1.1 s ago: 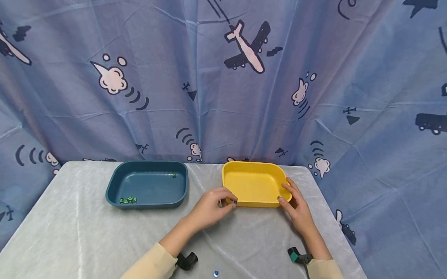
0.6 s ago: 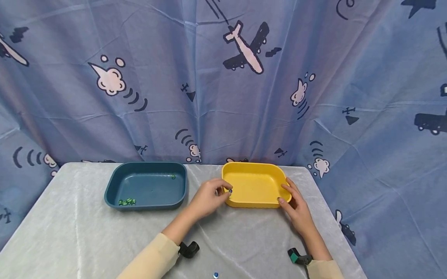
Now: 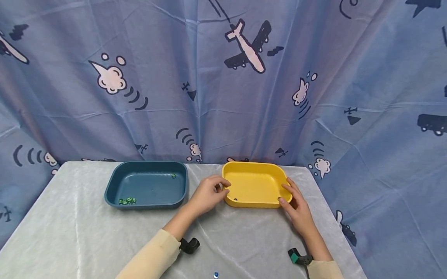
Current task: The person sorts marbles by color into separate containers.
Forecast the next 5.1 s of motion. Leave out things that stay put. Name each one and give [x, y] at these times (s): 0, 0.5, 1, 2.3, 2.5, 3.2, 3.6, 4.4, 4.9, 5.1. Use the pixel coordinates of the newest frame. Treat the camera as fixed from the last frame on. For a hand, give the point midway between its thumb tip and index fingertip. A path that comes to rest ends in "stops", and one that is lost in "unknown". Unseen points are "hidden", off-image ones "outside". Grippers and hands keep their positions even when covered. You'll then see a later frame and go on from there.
blue glass marble: [216, 274] [216, 274] [216, 274] [216, 274] [216, 274] [216, 274] [216, 274] [216, 276] [219, 271] [224, 260]
left hand: [237, 188] [236, 189] [233, 192] [231, 243] [229, 255] [225, 267] [226, 271] outside [230, 272] [234, 262]

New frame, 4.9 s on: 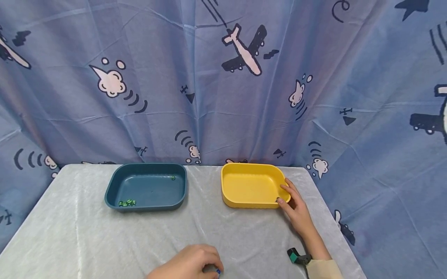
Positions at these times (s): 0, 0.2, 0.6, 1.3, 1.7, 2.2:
blue glass marble: [218, 271] [223, 260] [238, 230] [239, 195] [236, 190] hidden
left hand: [229, 272] [234, 261] [248, 232] [248, 196] [245, 191] [246, 190]

